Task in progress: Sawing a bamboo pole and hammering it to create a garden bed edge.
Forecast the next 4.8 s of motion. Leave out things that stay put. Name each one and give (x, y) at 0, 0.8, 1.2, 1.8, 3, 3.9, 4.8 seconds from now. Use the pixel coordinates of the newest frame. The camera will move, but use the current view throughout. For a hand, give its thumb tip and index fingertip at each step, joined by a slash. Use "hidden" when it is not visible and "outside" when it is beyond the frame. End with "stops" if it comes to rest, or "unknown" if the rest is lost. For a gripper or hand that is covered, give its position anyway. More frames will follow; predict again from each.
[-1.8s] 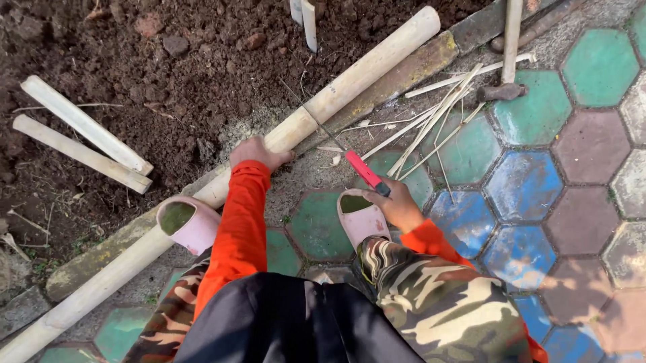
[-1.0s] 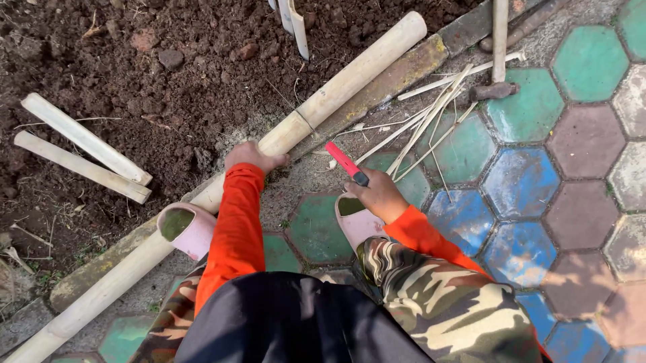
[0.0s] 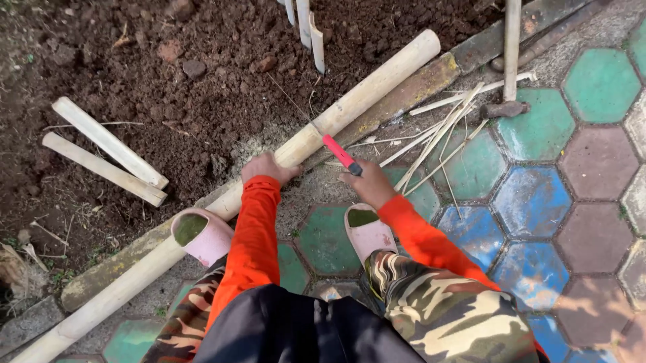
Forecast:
red-handled hand saw: (327, 139) (347, 153) (324, 129) (323, 134) (329, 146) (361, 185) (367, 187)
left hand: (300, 169)/(271, 162) (300, 167)/(270, 158) (299, 165)/(268, 157) (296, 165)/(265, 159) (300, 176)/(269, 167) (296, 170)/(263, 159) (291, 180)/(265, 160)
right hand: (341, 176)/(348, 174) (363, 192)/(365, 184) (340, 168)/(346, 164) (340, 174)/(350, 178) (345, 187)/(353, 182) (375, 222)/(374, 209) (382, 224)/(381, 217)

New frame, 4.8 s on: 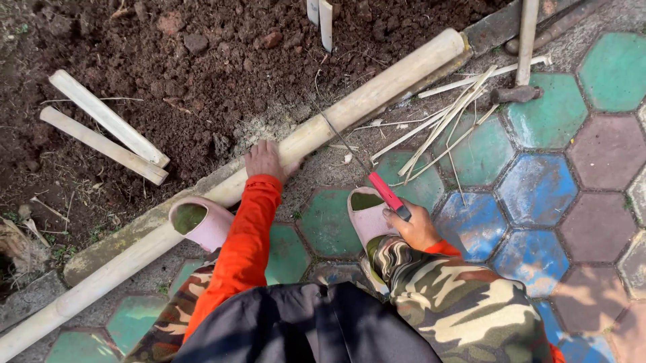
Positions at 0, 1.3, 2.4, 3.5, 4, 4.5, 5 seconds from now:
red-handled hand saw: (372, 175) (330, 125) (333, 131) (341, 142) (328, 123) (325, 120) (346, 146)
right hand: (387, 213)/(386, 206) (343, 167)/(351, 170) (344, 170)/(350, 169) (351, 177)/(355, 176) (337, 159)/(344, 158) (334, 155)/(341, 152) (355, 178)/(360, 178)

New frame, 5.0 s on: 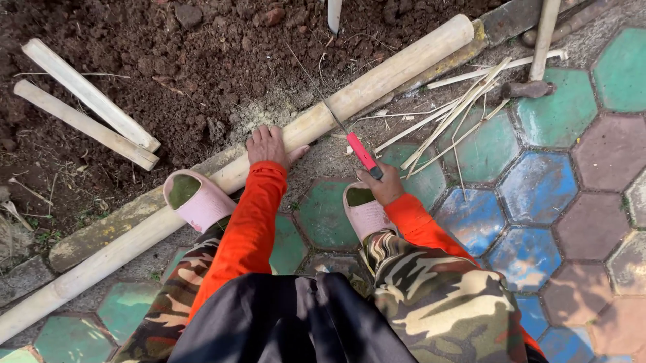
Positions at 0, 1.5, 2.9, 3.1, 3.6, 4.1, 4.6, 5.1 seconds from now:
red-handled hand saw: (350, 137) (361, 149) (351, 122) (358, 126) (370, 146) (373, 150) (346, 119) (339, 111)
long bamboo pole: (236, 172) (249, 168) (237, 172) (239, 169) (244, 164) (248, 159) stops
left hand: (309, 150)/(273, 133) (308, 154)/(274, 139) (305, 152)/(281, 124) (302, 149)/(281, 123) (304, 148)/(283, 126) (281, 144)/(278, 129) (274, 141)/(274, 134) (277, 138)/(277, 133)
right hand: (358, 171)/(363, 171) (371, 186)/(372, 186) (359, 160)/(358, 157) (365, 166)/(370, 165) (381, 190)/(383, 190) (385, 195)/(386, 195) (359, 166)/(363, 167) (349, 153)/(357, 157)

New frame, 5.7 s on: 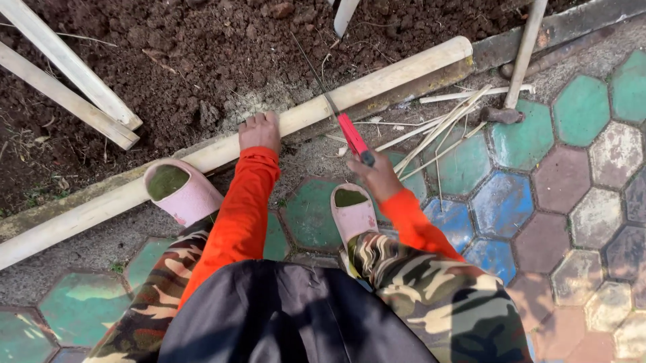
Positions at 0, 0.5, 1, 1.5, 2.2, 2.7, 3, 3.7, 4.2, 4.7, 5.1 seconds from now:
red-handled hand saw: (342, 118) (337, 110) (334, 101) (336, 107) (360, 147) (364, 163) (356, 146) (361, 156) (341, 124) (340, 118) (364, 165)
right hand: (350, 165)/(357, 168) (343, 153)/(347, 157) (341, 151)/(348, 153) (341, 149)/(344, 150) (367, 191)/(370, 191) (373, 211)/(376, 213) (365, 189)/(372, 194) (372, 201)/(371, 197) (348, 168)/(355, 170) (346, 164)/(351, 165) (372, 207)/(376, 209)

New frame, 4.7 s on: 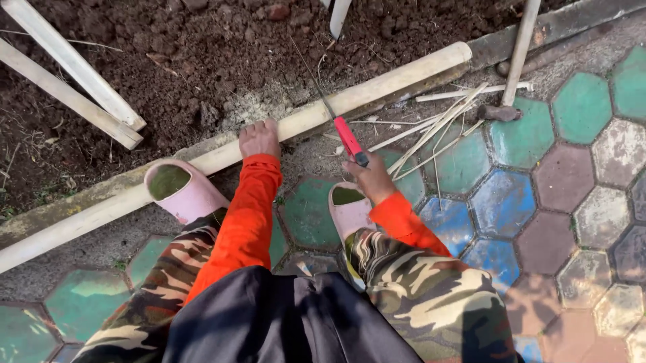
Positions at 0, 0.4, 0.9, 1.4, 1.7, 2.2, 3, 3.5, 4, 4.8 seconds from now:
red-handled hand saw: (338, 121) (362, 166) (357, 162) (359, 166) (361, 164) (361, 163) (334, 121) (329, 113) (330, 120) (352, 146)
left hand: (263, 135)/(265, 130) (265, 139)/(266, 134) (261, 140)/(263, 134) (282, 152)/(263, 128) (285, 148)/(270, 132) (285, 148)/(272, 136) (282, 144)/(268, 132) (282, 147)/(269, 135) (279, 147)/(268, 135) (278, 140)/(266, 129)
right hand: (345, 165)/(350, 166) (370, 207)/(374, 209) (366, 204)/(366, 202) (367, 207)/(369, 207) (371, 207)/(375, 209) (371, 206)/(372, 205) (341, 158)/(348, 159) (336, 155)/(341, 157) (338, 163)/(343, 166) (360, 187)/(366, 186)

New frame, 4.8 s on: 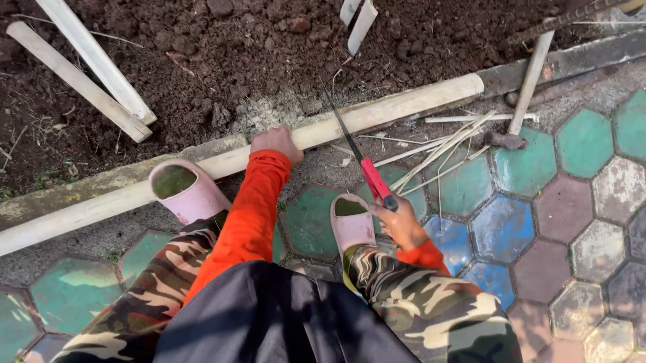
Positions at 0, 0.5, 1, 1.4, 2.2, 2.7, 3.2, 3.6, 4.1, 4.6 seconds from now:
red-handled hand saw: (365, 161) (355, 147) (348, 134) (350, 143) (349, 151) (352, 150) (356, 160) (355, 161) (357, 158) (361, 179)
long bamboo pole: (240, 160) (237, 164) (235, 166) (232, 173) (240, 173) (242, 174) (241, 174) (240, 171) stops
left hand: (291, 151)/(280, 140) (292, 153)/(282, 140) (293, 155)/(280, 143) (293, 162)/(279, 138) (313, 168)/(283, 140) (314, 165)/(283, 142) (314, 165)/(283, 145) (306, 164)/(287, 137) (304, 161)/(287, 132) (299, 164)/(286, 133)
right hand: (371, 203)/(377, 202) (360, 191)/(365, 191) (354, 176)/(359, 177) (356, 185)/(358, 186) (354, 188)/(356, 186) (360, 186)/(362, 187) (360, 196)/(363, 198) (363, 198)/(364, 198) (364, 199)/(364, 197) (368, 218)/(368, 211)

